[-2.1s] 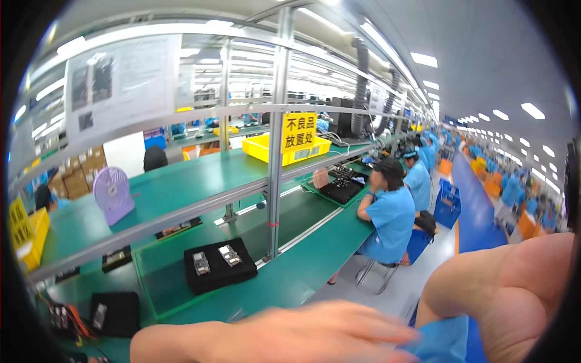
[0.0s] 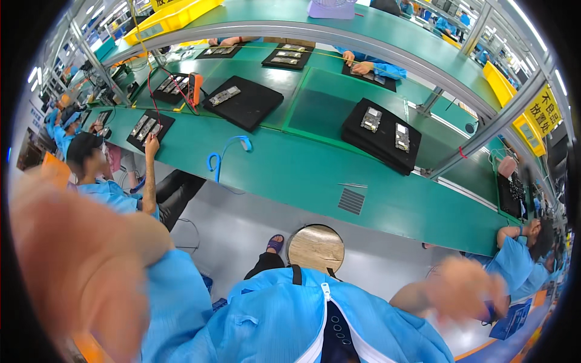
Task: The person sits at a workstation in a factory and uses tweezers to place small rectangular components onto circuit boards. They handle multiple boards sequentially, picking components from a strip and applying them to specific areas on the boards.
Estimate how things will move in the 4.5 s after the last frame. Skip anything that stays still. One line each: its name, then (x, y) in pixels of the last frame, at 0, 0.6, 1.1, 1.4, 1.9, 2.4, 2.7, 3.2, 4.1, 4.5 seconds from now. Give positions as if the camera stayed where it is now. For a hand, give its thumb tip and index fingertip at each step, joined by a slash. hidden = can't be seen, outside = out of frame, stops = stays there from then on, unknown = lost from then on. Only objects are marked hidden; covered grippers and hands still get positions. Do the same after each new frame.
left hand: (148, 318)/(83, 214) (250, 164)/(250, 166) (253, 182)/(254, 176) (280, 205)/(273, 190) (277, 151)/(280, 143) (309, 115)/(319, 91) (345, 132)/(360, 109) (349, 203)/(371, 176) (262, 263)/(275, 266) unknown
right hand: (459, 300)/(474, 287) (286, 217)/(289, 206) (249, 205)/(254, 196) (252, 229)/(256, 217) (287, 226)/(287, 218) (336, 287)/(340, 291) (338, 280)/(344, 284) (355, 275)/(361, 274) (351, 192)/(350, 182) (347, 187)/(346, 185)

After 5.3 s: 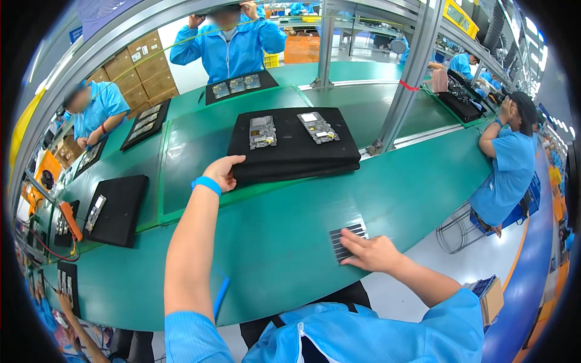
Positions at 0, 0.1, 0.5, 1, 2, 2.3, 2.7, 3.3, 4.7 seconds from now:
black foam tray with two circuit boards: (290, 141) (294, 140) (257, 170) (245, 181) (260, 251) (276, 244) (275, 232) (264, 199) (264, 199)
clear sheet of dark adhesive pads: (348, 243) (370, 230) (388, 215) (388, 215) (388, 215) (388, 215) (388, 215) (390, 218) (298, 253)
left hand: (242, 155)/(239, 165) (247, 157)/(246, 163) (189, 186)/(191, 189) (239, 237)/(219, 229) (195, 263)/(181, 243) (201, 254)/(188, 233) (190, 243)/(185, 226) (226, 245)/(220, 225) (291, 287)/(295, 266)
right hand: (345, 263)/(349, 240) (364, 248)/(369, 228) (360, 193)/(364, 178) (289, 164)/(301, 168) (334, 248)/(334, 230) (342, 235)/(351, 224) (334, 202)/(333, 203) (381, 227)/(391, 203) (361, 209)/(347, 230)

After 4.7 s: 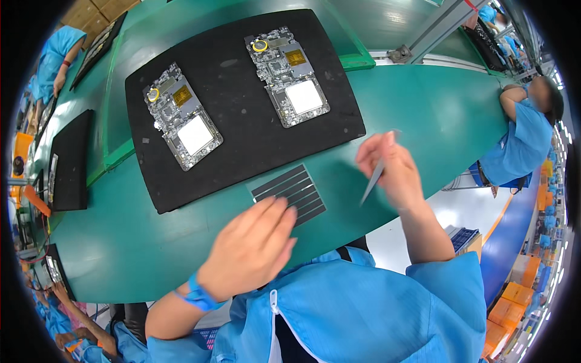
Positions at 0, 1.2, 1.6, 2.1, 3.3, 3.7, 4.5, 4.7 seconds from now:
clear sheet of dark adhesive pads: (290, 197) (304, 188) stops
metal tweezers: (375, 176) (349, 156) (349, 155) (347, 157) (339, 82) (339, 82) (340, 83) (345, 93)
left hand: (280, 240)/(285, 213) (305, 221)/(306, 183) (306, 221)/(306, 185) (306, 221)/(306, 185) (310, 155)/(308, 124) (311, 153)/(307, 122) (308, 153)/(306, 124) (308, 150)/(308, 118)
right hand: (390, 135)/(361, 160) (332, 153)/(340, 154) (330, 151)/(339, 153) (332, 155)/(339, 155) (331, 71)/(337, 80) (330, 72)/(335, 80) (327, 76)/(336, 82) (327, 88)/(338, 90)

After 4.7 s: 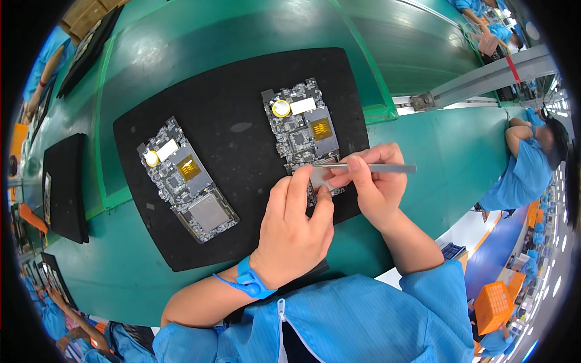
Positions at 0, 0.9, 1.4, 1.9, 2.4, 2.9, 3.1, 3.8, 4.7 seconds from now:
metal tweezers: (368, 168) (359, 190) (361, 236) (353, 229) (352, 226) (359, 229) (338, 219) (245, 182) (246, 198)
left hand: (321, 216)/(325, 189) (313, 217)/(317, 191) (301, 281)/(304, 269) (307, 273)/(311, 249) (307, 271)/(310, 249) (304, 277)/(306, 256) (270, 268)/(254, 242) (252, 244)/(226, 219) (246, 251)/(225, 223)
right hand: (350, 161)/(360, 161) (334, 184)/(345, 181) (354, 232)/(361, 227) (339, 226)/(348, 224) (338, 224)/(347, 222) (353, 223)/(361, 220) (337, 206)/(345, 203) (230, 175)/(247, 172) (231, 197)/(244, 188)

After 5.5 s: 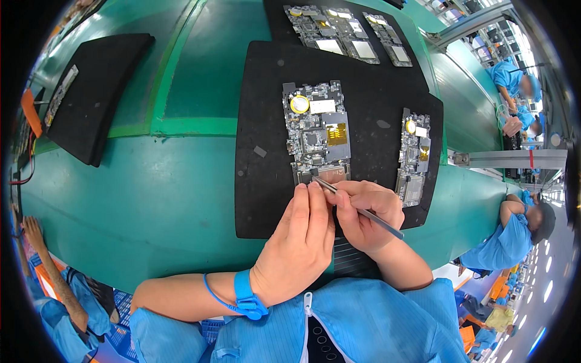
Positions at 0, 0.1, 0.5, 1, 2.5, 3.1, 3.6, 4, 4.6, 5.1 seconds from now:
black foam tray with two circuit boards: (345, 142) (345, 142) (345, 142) (345, 140) (464, 213) stops
metal tweezers: (360, 209) (369, 201) (468, 216) (435, 168) (402, 229) (396, 229) (398, 228) (399, 230) (437, 180) (427, 178)
left hand: (319, 232)/(319, 201) (321, 232)/(322, 199) (319, 217)/(328, 188) (230, 171)/(217, 155) (345, 266)/(358, 243) (345, 267)/(355, 245) (344, 267)/(355, 246) (343, 266)/(353, 246) (374, 225)/(389, 200) (377, 213)/(389, 192)
right hand: (336, 193)/(351, 195) (357, 192)/(372, 191) (476, 208)/(476, 201) (421, 169)/(423, 164) (398, 223)/(394, 223) (385, 224)/(386, 224) (387, 223)/(386, 226) (391, 225)/(389, 226) (440, 171)/(432, 175) (428, 166)/(421, 172)

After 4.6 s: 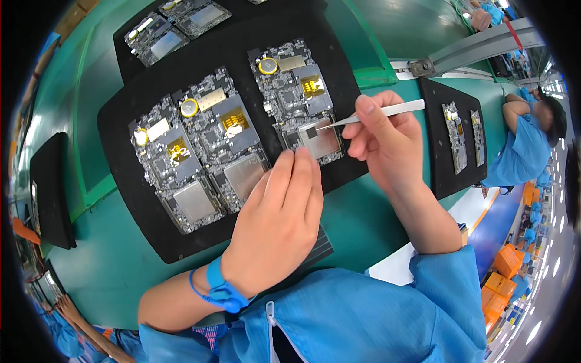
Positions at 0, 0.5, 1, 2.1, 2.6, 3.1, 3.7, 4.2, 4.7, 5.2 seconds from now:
metal tweezers: (372, 115) (359, 117) (360, 118) (358, 149) (360, 146) (357, 158) (347, 206) (345, 206) (349, 206) (288, 144)
left hand: (306, 207)/(309, 172) (310, 189)/(309, 159) (308, 191)/(310, 159) (308, 197)/(306, 165) (309, 197)/(308, 164) (292, 197)/(285, 164) (290, 272)/(289, 249) (295, 268)/(290, 241) (292, 270)/(288, 241) (265, 229)/(248, 192)
right hand: (368, 101)/(364, 110) (349, 102)/(349, 112) (348, 106)/(349, 115) (325, 142)/(340, 139) (334, 139)/(347, 136) (376, 138)/(360, 143) (337, 199)/(343, 196) (329, 205)/(336, 202) (343, 200)/(348, 195) (270, 135)/(283, 138)

